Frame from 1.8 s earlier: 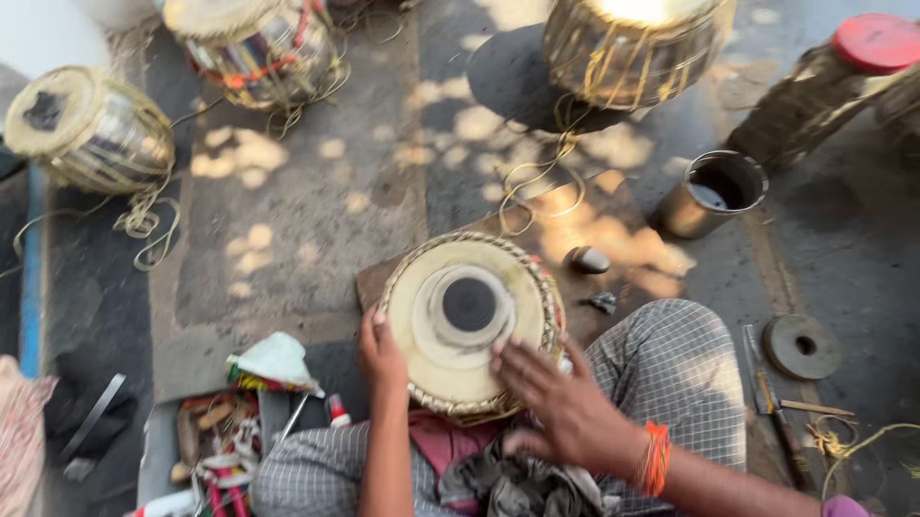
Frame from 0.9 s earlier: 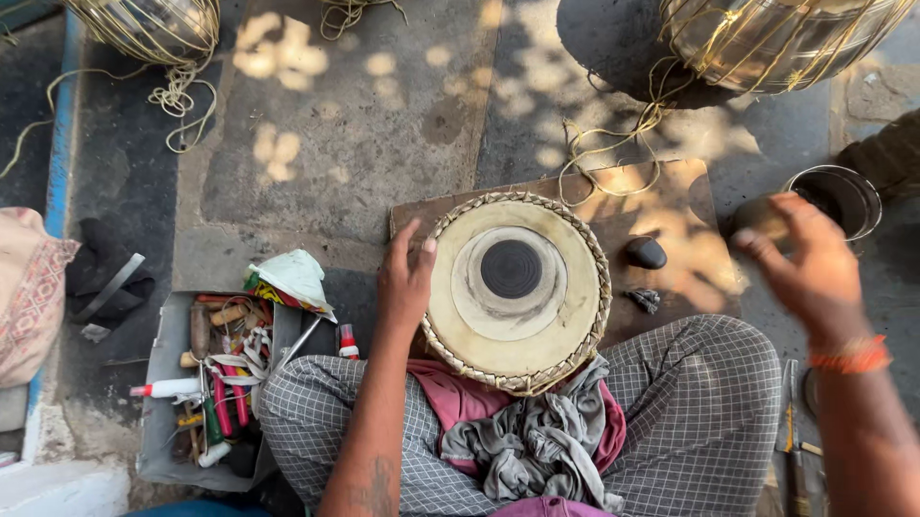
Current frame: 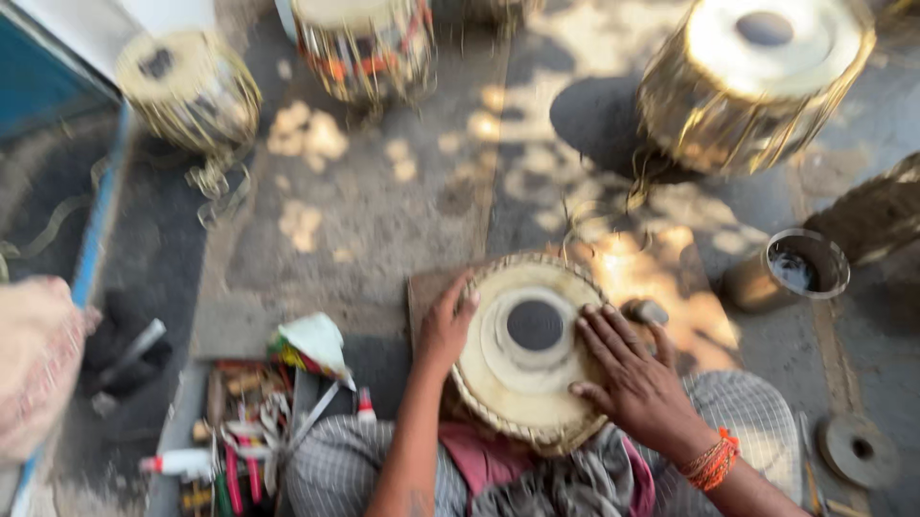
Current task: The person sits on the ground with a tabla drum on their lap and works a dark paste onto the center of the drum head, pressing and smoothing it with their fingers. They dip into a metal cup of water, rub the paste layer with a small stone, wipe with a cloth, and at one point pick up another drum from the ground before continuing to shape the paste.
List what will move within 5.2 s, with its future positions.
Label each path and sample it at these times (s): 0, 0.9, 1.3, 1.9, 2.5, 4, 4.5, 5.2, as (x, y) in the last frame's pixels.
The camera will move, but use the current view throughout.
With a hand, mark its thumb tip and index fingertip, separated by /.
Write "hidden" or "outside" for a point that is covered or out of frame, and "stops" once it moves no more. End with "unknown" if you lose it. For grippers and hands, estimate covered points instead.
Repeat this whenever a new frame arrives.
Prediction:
left hand: (480, 294)/(470, 271) (470, 295)/(469, 288) (469, 296)/(466, 291) (444, 319)/(435, 306) (457, 319)/(447, 309) (462, 301)/(464, 286) (468, 297)/(473, 283) (458, 311)/(458, 297)
right hand: (579, 397)/(586, 330) (564, 370)/(570, 303) (552, 473)/(553, 389) (681, 343)/(695, 304) (746, 273)/(775, 250) (566, 441)/(544, 387) (554, 492)/(558, 399) (559, 439)/(565, 361)

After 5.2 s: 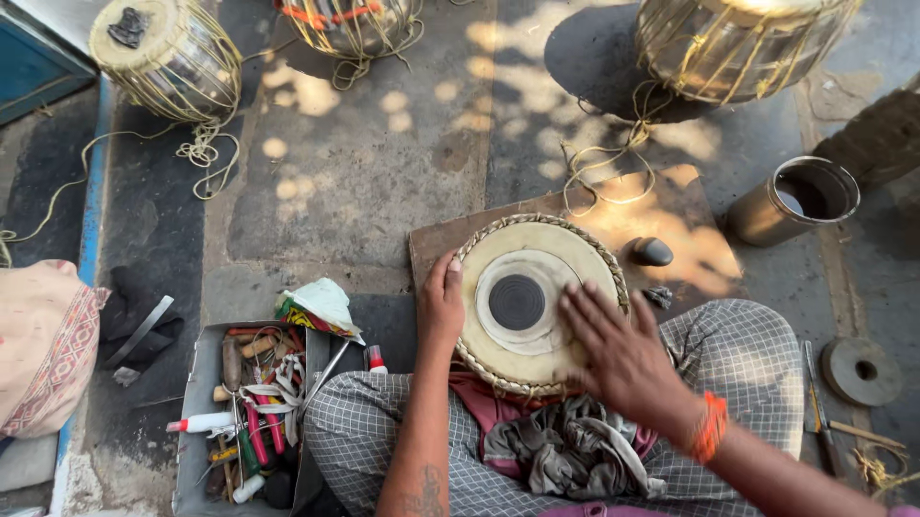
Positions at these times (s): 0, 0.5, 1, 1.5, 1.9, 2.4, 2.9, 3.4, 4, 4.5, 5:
left hand: (455, 260)/(454, 247) (443, 259)/(428, 244) (449, 261)/(448, 247) (458, 247)/(443, 233) (474, 230)/(477, 216) (473, 231)/(474, 221) (468, 237)/(467, 228) (460, 252)/(457, 242) (467, 243)/(468, 234) (467, 254)/(441, 228) (474, 243)/(469, 227)
right hand: (557, 371)/(561, 298) (557, 445)/(540, 370) (743, 214)/(774, 210) (724, 260)/(742, 205) (606, 368)/(603, 285) (569, 423)/(564, 332) (560, 410)/(560, 322) (563, 423)/(561, 339) (575, 368)/(586, 297) (578, 406)/(586, 325) (584, 324)/(584, 257)

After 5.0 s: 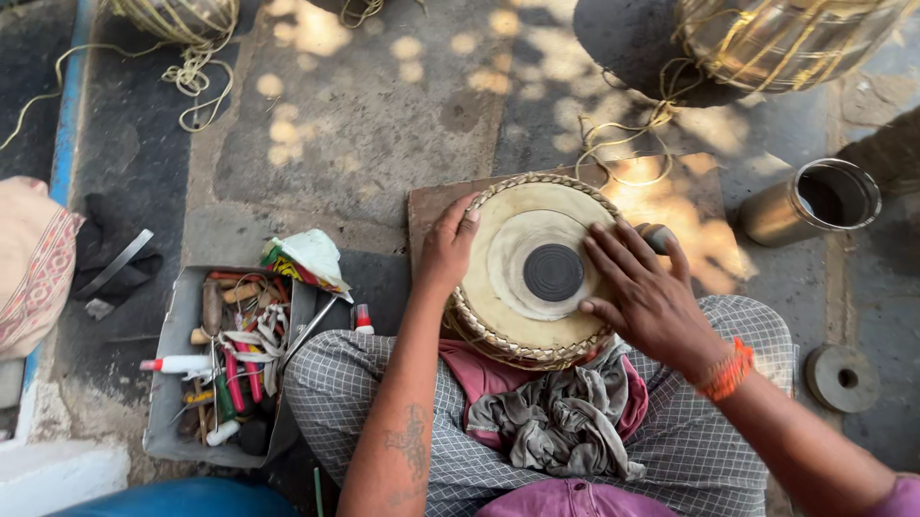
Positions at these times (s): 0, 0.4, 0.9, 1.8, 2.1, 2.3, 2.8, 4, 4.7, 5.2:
left hand: (477, 210)/(473, 193) (460, 221)/(452, 214) (469, 212)/(472, 193) (460, 216)/(463, 201) (445, 235)/(439, 227) (463, 212)/(459, 195) (448, 229)/(437, 230) (463, 206)/(470, 196) (456, 216)/(463, 206) (445, 229)/(448, 216)
right hand: (583, 307)/(592, 238) (580, 348)/(591, 278) (582, 319)/(593, 255) (558, 369)/(579, 296) (556, 371)/(571, 298) (547, 388)/(555, 308) (550, 352)/(567, 279) (542, 377)/(555, 297) (548, 353)/(562, 278) (538, 364)/(563, 278)

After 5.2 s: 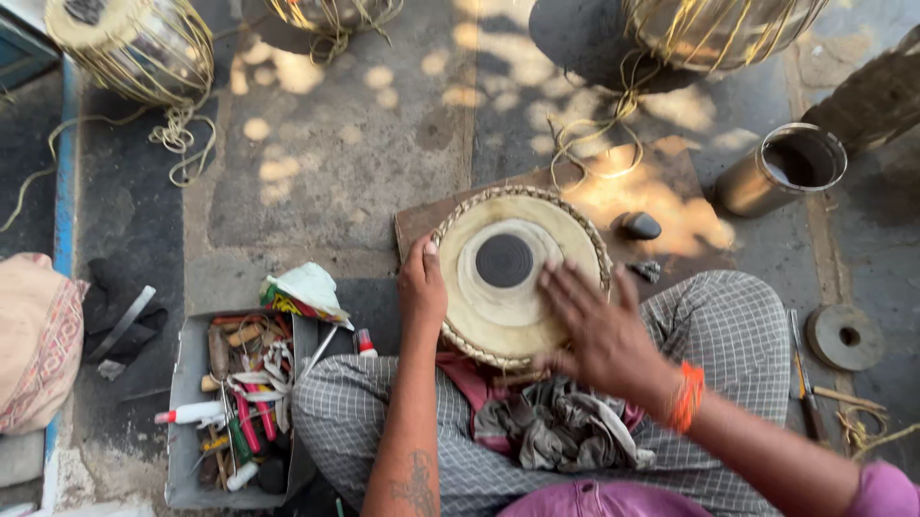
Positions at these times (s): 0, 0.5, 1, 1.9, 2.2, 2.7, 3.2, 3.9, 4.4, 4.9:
left hand: (430, 245)/(432, 232) (461, 212)/(463, 193) (466, 217)/(469, 204) (466, 216)/(473, 204) (467, 215)/(474, 203) (462, 216)/(468, 203) (445, 229)/(448, 215) (419, 257)/(419, 244) (457, 204)/(458, 187) (470, 203)/(471, 196)
right hand: (533, 362)/(545, 275) (549, 318)/(551, 245) (549, 301)/(542, 240) (555, 298)/(539, 230) (547, 294)/(527, 228) (554, 364)/(549, 284) (544, 383)/(538, 304) (724, 185)/(763, 154) (664, 273)/(675, 203) (539, 344)/(536, 261)

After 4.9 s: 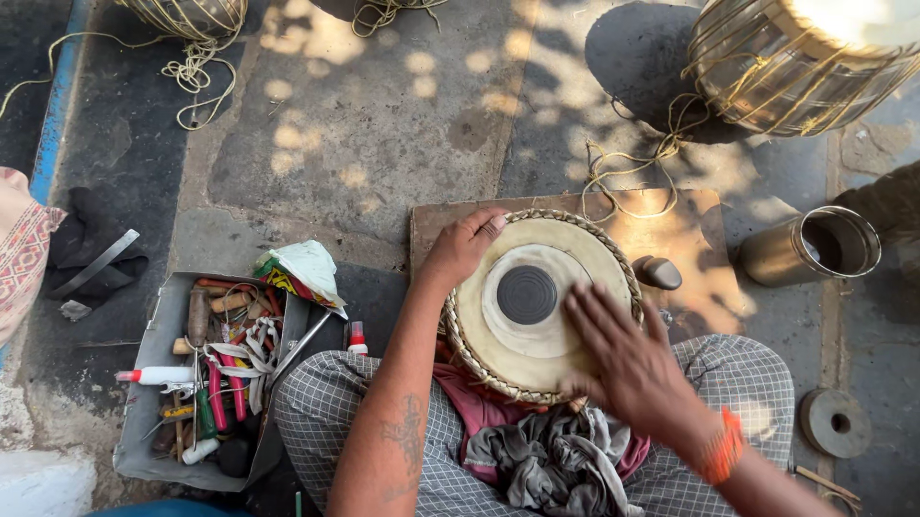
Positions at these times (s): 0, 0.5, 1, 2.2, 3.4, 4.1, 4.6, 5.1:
left hand: (501, 221)/(501, 212) (507, 226)/(505, 217) (507, 231)/(507, 220) (498, 228)/(497, 220) (462, 257)/(453, 257) (496, 234)/(503, 219) (471, 240)/(470, 228) (489, 233)/(494, 218)
right hand: (556, 388)/(568, 301) (564, 409)/(581, 319) (563, 373)/(574, 300) (562, 353)/(563, 286) (562, 367)/(572, 304) (552, 370)/(568, 304) (565, 373)/(584, 308) (555, 412)/(578, 333)

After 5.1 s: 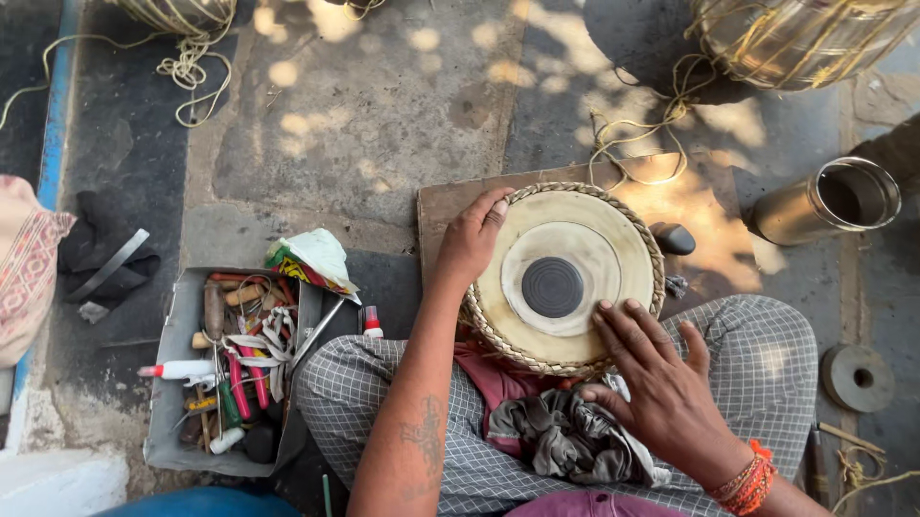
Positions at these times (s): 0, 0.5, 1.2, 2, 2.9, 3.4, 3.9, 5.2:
small tabla drum with cream head and black center: (563, 277) (542, 276) (550, 280) (551, 274) (552, 274) (544, 273) (562, 283) (555, 271)
crumpled grey cloth: (572, 437) (572, 437) (572, 437) (572, 437) (572, 437) (572, 437) (680, 414) (753, 402)
left hand: (503, 206)/(506, 191) (480, 215)/(481, 201) (512, 197)/(505, 194) (500, 197)/(493, 197) (482, 210)/(474, 214) (470, 203)/(462, 191) (696, 454)/(681, 422) (498, 200)/(499, 182)
right hand: (582, 374)/(600, 296) (586, 347)/(601, 285) (583, 370)/(595, 303) (579, 378)/(590, 317) (561, 398)/(573, 335) (624, 434)/(650, 420) (761, 401)/(745, 396) (759, 313)/(755, 260)

